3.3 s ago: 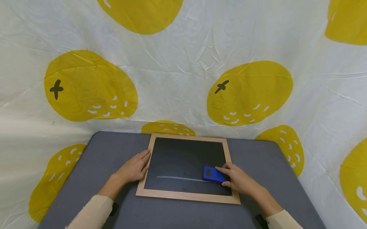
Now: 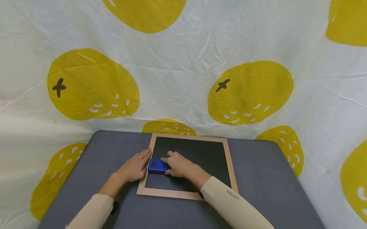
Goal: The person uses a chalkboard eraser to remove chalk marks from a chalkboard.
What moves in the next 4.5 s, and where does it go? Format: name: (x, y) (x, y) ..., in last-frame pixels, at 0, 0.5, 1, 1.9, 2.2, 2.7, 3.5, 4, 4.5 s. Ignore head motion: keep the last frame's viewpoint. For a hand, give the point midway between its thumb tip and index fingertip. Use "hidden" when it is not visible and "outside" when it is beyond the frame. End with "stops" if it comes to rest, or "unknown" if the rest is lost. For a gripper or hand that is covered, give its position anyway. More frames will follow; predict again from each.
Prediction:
blue chalkboard eraser: (159, 166) (163, 157) (162, 166) (177, 171) (191, 169) (211, 169) (214, 169) (217, 167) (239, 157)
right hand: (166, 166) (169, 158) (168, 167) (185, 173) (199, 172) (220, 173) (223, 173) (225, 171) (247, 162)

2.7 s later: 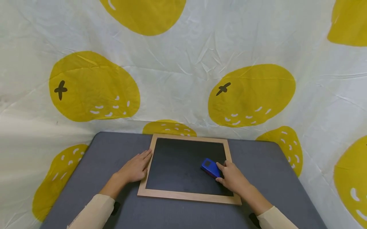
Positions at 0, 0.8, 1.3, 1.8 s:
blue chalkboard eraser: (212, 169) (215, 169) (217, 167) (240, 157)
right hand: (220, 173) (223, 173) (226, 171) (247, 162)

